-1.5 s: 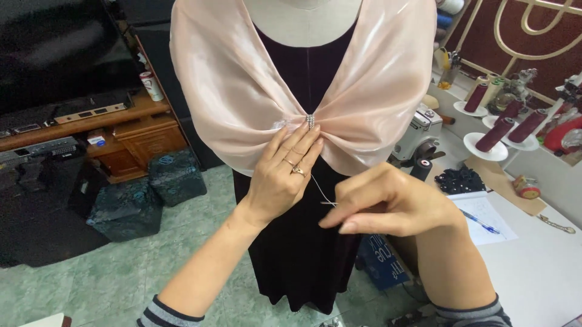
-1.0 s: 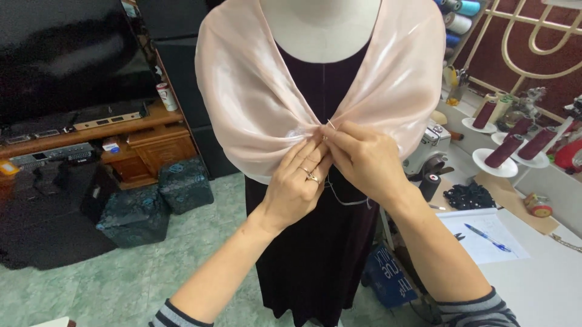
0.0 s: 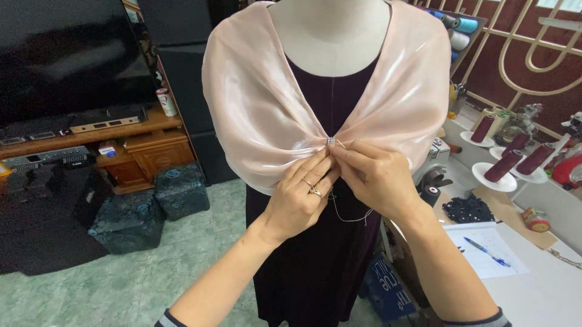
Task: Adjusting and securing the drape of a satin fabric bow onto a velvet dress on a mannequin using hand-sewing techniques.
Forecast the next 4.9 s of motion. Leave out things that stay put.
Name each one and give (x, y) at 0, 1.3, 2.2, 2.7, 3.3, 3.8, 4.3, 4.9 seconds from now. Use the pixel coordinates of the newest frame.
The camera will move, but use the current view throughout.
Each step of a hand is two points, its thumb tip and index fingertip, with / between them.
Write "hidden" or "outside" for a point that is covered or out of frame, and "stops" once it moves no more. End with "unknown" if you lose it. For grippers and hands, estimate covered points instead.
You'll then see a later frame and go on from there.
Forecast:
sewing needle with white thread: (341, 144) (342, 146) (344, 146) (346, 147) (344, 147) (354, 152) hidden hidden
left hand: (330, 184)/(339, 171) (298, 138)/(299, 126) (269, 121)/(276, 108) (306, 133)/(301, 119) (314, 132)/(307, 129) (326, 156)/(334, 147) stops
right hand: (340, 157)/(329, 150) (340, 157)/(331, 156) (341, 154)/(331, 147) (341, 156)/(333, 150) (340, 157)/(332, 152) (354, 157)/(344, 150) (424, 115)/(432, 121) (438, 117)/(442, 106)

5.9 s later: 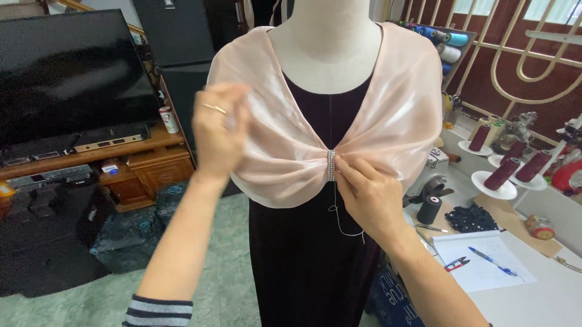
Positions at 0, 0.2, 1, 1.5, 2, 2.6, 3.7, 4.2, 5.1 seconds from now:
left hand: (246, 103)/(251, 96) (211, 90)/(205, 79) (220, 97)/(213, 107) (253, 48)/(253, 42) (288, 62)/(280, 55) (326, 146)/(318, 144) (318, 175)/(329, 168) (318, 175)/(326, 171) (316, 178)/(323, 170)
right hand: (336, 168)/(332, 159) (335, 168)/(331, 159) (335, 167)/(331, 157) (333, 167)/(333, 157) (333, 168)/(334, 155) (338, 169)/(333, 160) (362, 131)/(356, 119) (340, 161)/(335, 150) (336, 174)/(332, 161)

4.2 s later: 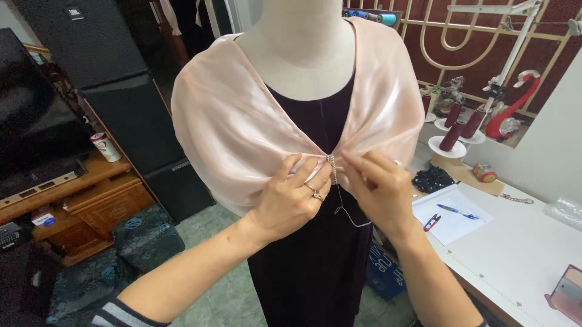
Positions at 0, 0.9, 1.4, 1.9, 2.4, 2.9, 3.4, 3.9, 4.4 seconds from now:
sewing needle with white thread: hidden hidden hidden hidden (379, 184) (355, 137) (360, 148) (360, 177) (352, 167)
left hand: (326, 182)/(332, 175) (325, 185)/(329, 175) (320, 189)/(328, 171) (335, 202)/(335, 177) (333, 198)/(332, 177) (332, 192)/(332, 180) (337, 192)/(336, 178) (328, 185)/(334, 174) (323, 177)/(331, 166)
right hand: (345, 163)/(339, 153) (339, 175)/(334, 163) (351, 180)/(344, 166) (428, 226)/(425, 194) (374, 195)/(366, 175) (353, 154)/(343, 148) (357, 165)/(349, 157) (354, 187)/(347, 182) (350, 177)/(339, 169)

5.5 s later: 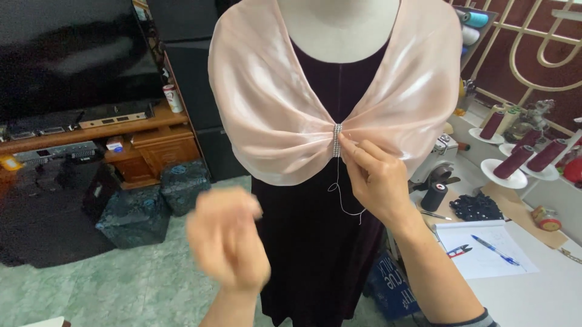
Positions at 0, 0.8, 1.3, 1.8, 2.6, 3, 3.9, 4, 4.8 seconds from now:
sewing needle with white thread: hidden (354, 139) (353, 139) (354, 141) (367, 140) (371, 124) (356, 136) stops
left hand: (244, 222)/(248, 220) (333, 150)/(340, 135) (331, 149)/(341, 136) (328, 148)/(339, 137) stops
right hand: (346, 152)/(339, 136) (346, 153)/(338, 141) (347, 155)/(337, 141) (346, 155)/(339, 143) (359, 156)/(351, 139) (360, 139)/(352, 120) (341, 146)/(337, 138) stops

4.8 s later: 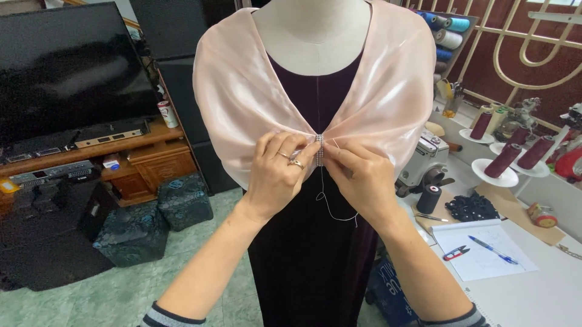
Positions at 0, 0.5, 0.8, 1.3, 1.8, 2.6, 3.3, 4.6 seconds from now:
sewing needle with white thread: (336, 144) (347, 122) (331, 97) (326, 100) (324, 95) (324, 96) (332, 93) (326, 102)
left hand: (309, 153)/(319, 144) (308, 150)/(318, 144) (303, 125)/(310, 122) (307, 117)/(305, 122) (313, 121)/(313, 122) (315, 142)/(315, 135) (315, 139)/(314, 133) (311, 129)/(313, 129)
right hand: (325, 156)/(319, 147) (340, 140)/(332, 136) (345, 124)/(342, 117) (339, 126)/(339, 117) (331, 123)/(329, 116) (327, 121)/(326, 114) (327, 122)/(330, 116) (327, 124)/(324, 120)

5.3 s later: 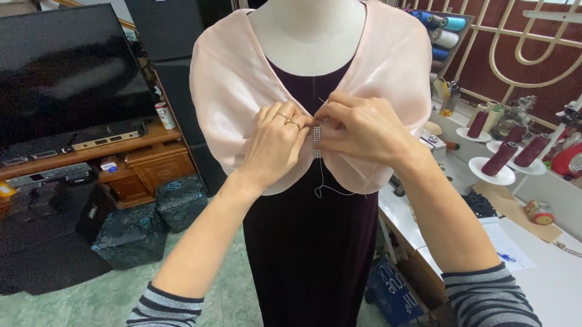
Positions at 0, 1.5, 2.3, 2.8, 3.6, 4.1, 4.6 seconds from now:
sewing needle with white thread: (322, 101) (322, 102) (322, 102) (322, 102) (323, 102) (352, 104) (335, 107)
left hand: (307, 130)/(310, 125) (308, 132)/(311, 129) (308, 133)/(311, 129) (308, 133)/(311, 129) (309, 132)/(311, 131) (300, 131)/(295, 131) (306, 131)/(305, 127)
right hand: (315, 146)/(319, 121) (315, 145)/(318, 122) (316, 146)/(318, 123) (316, 146)/(318, 122) (314, 148)/(318, 122) (341, 132)/(341, 125) (334, 125)/(330, 119)

